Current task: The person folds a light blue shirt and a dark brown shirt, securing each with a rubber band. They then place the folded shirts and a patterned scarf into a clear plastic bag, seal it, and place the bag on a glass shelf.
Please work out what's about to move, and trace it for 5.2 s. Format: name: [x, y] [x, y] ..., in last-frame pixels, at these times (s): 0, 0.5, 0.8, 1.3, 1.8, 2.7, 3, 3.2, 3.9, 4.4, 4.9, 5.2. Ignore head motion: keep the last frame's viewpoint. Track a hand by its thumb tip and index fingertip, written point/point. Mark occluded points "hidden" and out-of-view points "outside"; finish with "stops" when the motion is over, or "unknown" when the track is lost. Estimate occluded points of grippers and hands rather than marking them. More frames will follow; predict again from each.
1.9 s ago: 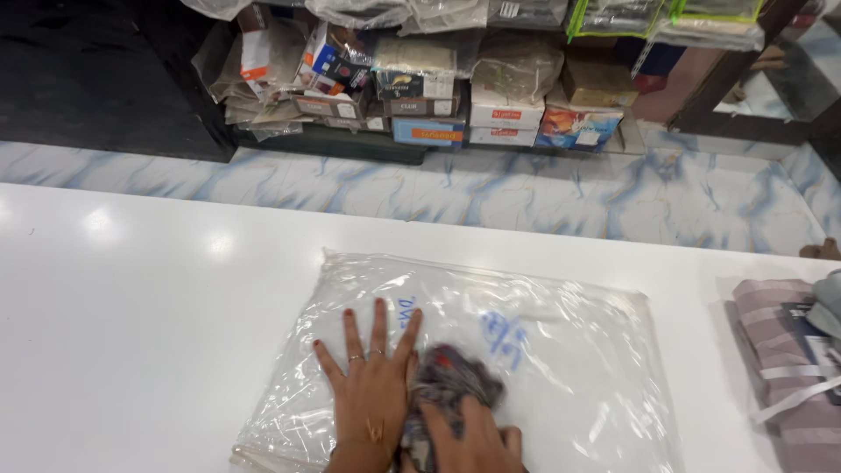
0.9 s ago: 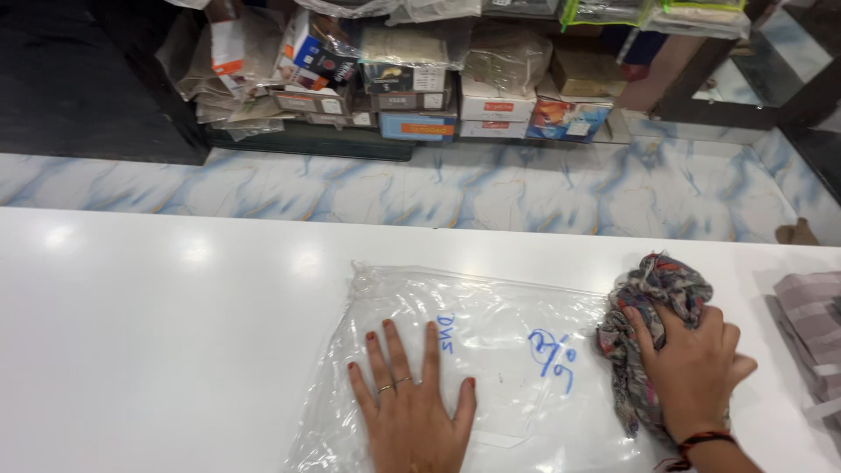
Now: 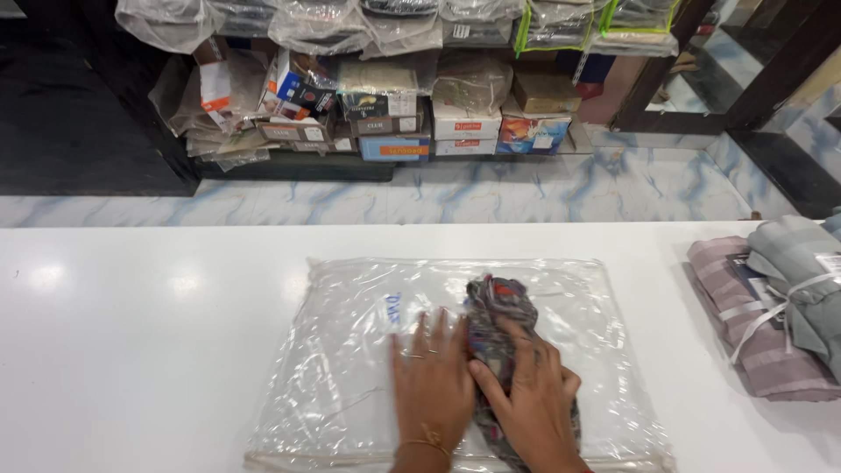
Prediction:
dark patterned scarf: [507, 355] [542, 427] stops
left hand: [464, 352]/[454, 311] [533, 315]/[520, 265] [493, 277]/[482, 219] [260, 229]/[232, 157] outside outside outside outside outside outside outside outside
right hand: [478, 368]/[510, 324] [546, 320]/[539, 274] [518, 280]/[505, 226] [294, 237]/[256, 168] outside outside outside outside outside outside outside outside

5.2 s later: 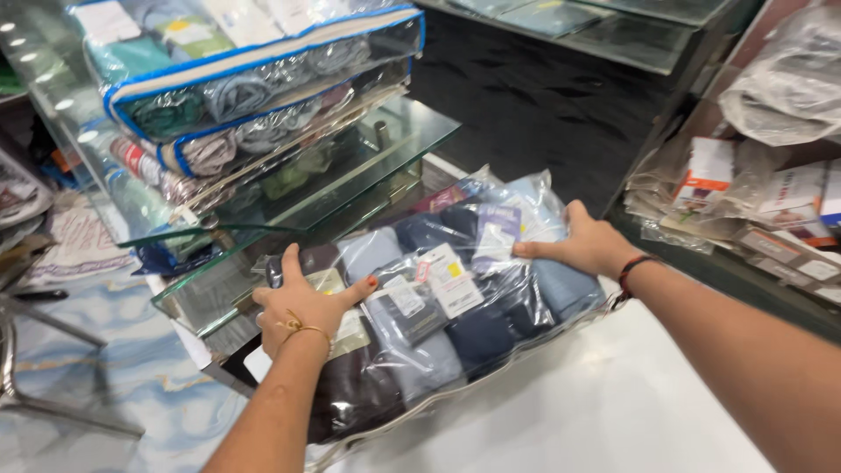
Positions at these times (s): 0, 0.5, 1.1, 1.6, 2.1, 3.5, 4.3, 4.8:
clear zip bag of rolled blue and brown shirts: [431, 300] [542, 294] outside hidden hidden hidden hidden hidden
left hand: [381, 282]/[291, 243] [465, 242]/[391, 174] outside/[805, 157] unknown
right hand: [522, 253]/[572, 219] [701, 248]/[754, 239] outside unknown

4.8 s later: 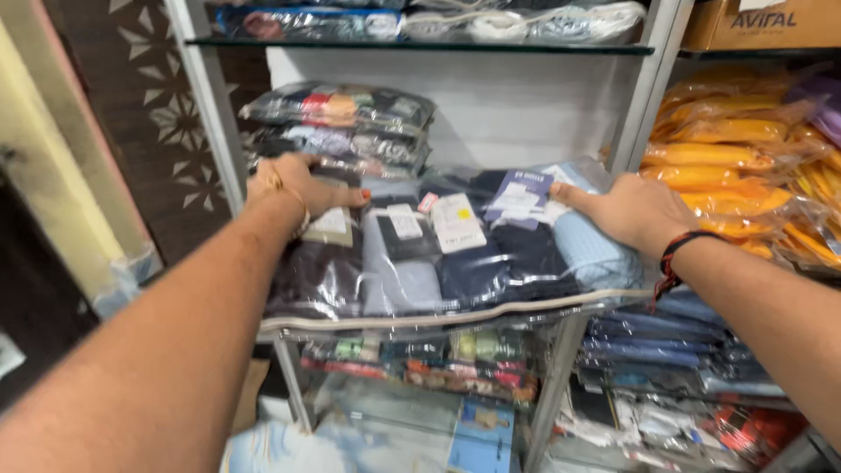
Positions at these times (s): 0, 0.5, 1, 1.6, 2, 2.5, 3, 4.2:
clear zip bag of rolled blue and brown shirts: [447, 246] [456, 208] [459, 182] [463, 175] [465, 190] [472, 189] [472, 177] [481, 181]
left hand: [367, 202]/[313, 161] [398, 177]/[360, 148] [413, 166]/[386, 124] [422, 152]/[408, 120] [421, 166]/[406, 146] [428, 158]/[409, 145] [431, 156]/[427, 144] [431, 168]/[428, 146]
right hand: [555, 194]/[618, 216] [532, 167]/[581, 170] [525, 145]/[570, 148] [527, 149]/[565, 154] [527, 161]/[555, 162] [535, 166]/[553, 171] [470, 179]/[483, 164] [439, 173]/[439, 148]

